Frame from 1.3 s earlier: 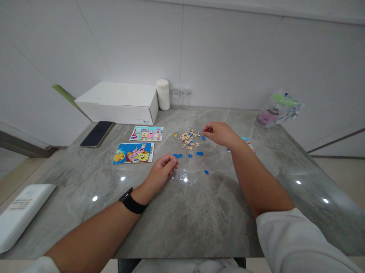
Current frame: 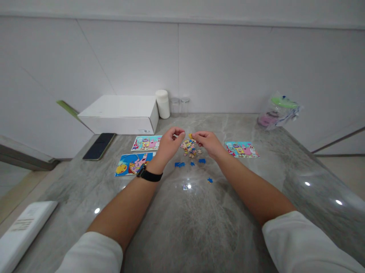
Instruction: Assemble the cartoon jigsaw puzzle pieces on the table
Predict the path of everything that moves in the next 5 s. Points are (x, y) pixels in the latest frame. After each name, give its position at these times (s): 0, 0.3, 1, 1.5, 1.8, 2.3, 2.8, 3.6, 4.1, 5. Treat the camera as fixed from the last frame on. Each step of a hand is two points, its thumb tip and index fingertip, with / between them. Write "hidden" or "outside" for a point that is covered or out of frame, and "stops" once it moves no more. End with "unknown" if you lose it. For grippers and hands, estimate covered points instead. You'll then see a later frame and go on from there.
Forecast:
yellow puzzle piece: (190, 136) (190, 136) (191, 140) (191, 141) (191, 141) (192, 140) (192, 141) (194, 143) stops
left hand: (184, 133)/(184, 134) (189, 135)/(187, 138) (192, 139)/(190, 145) (192, 140)/(190, 146) (192, 141)/(191, 146) (197, 149)/(195, 146) (200, 145)/(194, 146) (198, 144)/(195, 146) stops
right hand: (191, 134)/(191, 139) (190, 135)/(191, 139) (193, 138)/(194, 141) (191, 141)/(194, 144) (191, 141)/(192, 143) (192, 139)/(194, 142) (193, 140)/(195, 143) (194, 143)/(199, 147) stops

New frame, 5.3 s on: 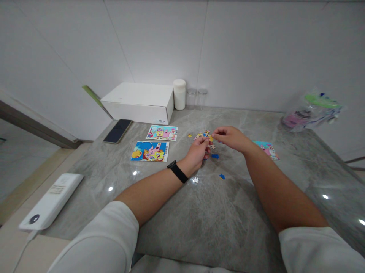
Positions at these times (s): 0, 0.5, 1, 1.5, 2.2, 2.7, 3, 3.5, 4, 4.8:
yellow puzzle piece: (210, 140) (211, 140) (211, 140) (211, 139) (211, 138) (209, 136) (209, 138) (209, 135) (201, 127) (187, 175)
left hand: (212, 139)/(211, 142) (211, 140)/(211, 142) (212, 140)/(211, 142) (213, 145)/(211, 142) (215, 140)/(211, 142) (209, 136)/(208, 137) (209, 136)/(208, 136) (207, 133)/(206, 136) (201, 125)/(199, 128) (187, 172)/(185, 177)
right hand: (210, 136)/(213, 140) (209, 136)/(214, 140) (210, 136)/(213, 140) (211, 136)/(214, 140) (210, 136)/(213, 140) (210, 137)/(212, 138) (209, 140)/(211, 142) (208, 137)/(212, 141) (212, 134)/(210, 136) (217, 135)/(215, 136)

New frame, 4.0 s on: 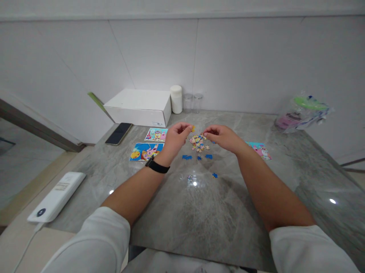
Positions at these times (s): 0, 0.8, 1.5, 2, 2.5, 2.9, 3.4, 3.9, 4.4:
yellow puzzle piece: (193, 129) (182, 174) stops
small blue puzzle piece: hidden hidden hidden (214, 139) (213, 140) (212, 141) (210, 142) (197, 140) (197, 139)
left hand: (193, 127)/(191, 129) (181, 171)/(180, 176) (179, 159)/(177, 162) (188, 134)/(189, 137) (189, 137)/(189, 139) (198, 151)/(201, 151) (195, 142)/(196, 145) (189, 136)/(192, 139) (194, 139)/(193, 140)
right hand: (203, 135)/(203, 137) (207, 135)/(206, 136) (216, 129)/(214, 130) (214, 142)/(214, 141) (214, 145)/(213, 144) (209, 147)/(208, 146) (204, 147)/(203, 144) (198, 139)/(200, 142) (199, 137)/(201, 141)

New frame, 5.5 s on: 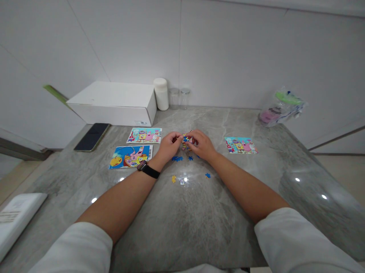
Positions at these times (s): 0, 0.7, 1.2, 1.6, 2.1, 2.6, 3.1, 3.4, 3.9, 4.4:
small blue puzzle piece: (185, 140) (187, 139) (187, 152) (185, 157) (184, 158) (185, 158) (191, 158) (190, 158) (187, 158) (186, 158)
left hand: (182, 137)/(182, 139) (178, 133)/(181, 136) (177, 153)/(179, 149) (177, 159)/(181, 158) (178, 160)/(183, 161) stops
right hand: (187, 142)/(184, 138) (187, 141)/(185, 138) (189, 153)/(186, 149) (186, 159)/(185, 156) (186, 160)/(184, 157) (186, 160)/(183, 156) (194, 153)/(189, 151) (193, 159)/(190, 155) (189, 159)/(189, 157) (189, 159)/(188, 158)

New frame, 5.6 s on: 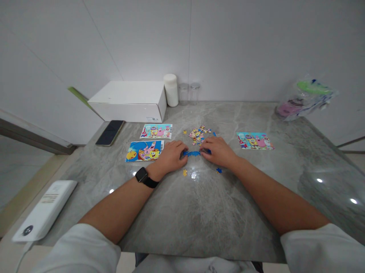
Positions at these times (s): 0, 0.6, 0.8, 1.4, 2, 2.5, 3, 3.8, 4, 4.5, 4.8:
left hand: (186, 157)/(188, 151) (188, 155)/(188, 152) (188, 155)/(188, 152) (192, 160)/(197, 154) (191, 156)/(195, 152) stops
right hand: (201, 153)/(200, 152) (201, 154)/(199, 152) (207, 144)/(204, 143) (211, 153)/(209, 151) (206, 145)/(203, 140) (204, 143)/(203, 141) (211, 141)/(208, 141) (205, 140)/(203, 137) (206, 141)/(204, 138) (213, 141)/(207, 139) (210, 141)/(204, 138)

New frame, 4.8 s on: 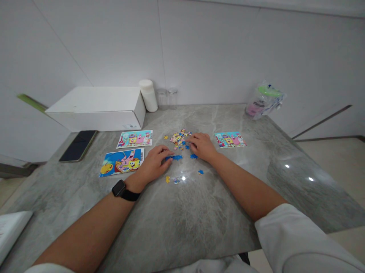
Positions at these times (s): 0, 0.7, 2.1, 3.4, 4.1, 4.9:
left hand: (172, 159)/(175, 155) (168, 153)/(171, 149) (172, 144)/(171, 143) (176, 138)/(173, 140) stops
right hand: (190, 144)/(185, 141) (194, 143)/(189, 142) (181, 139)/(180, 139) (177, 137)/(179, 138) (177, 138)/(180, 140) (177, 137)/(182, 140)

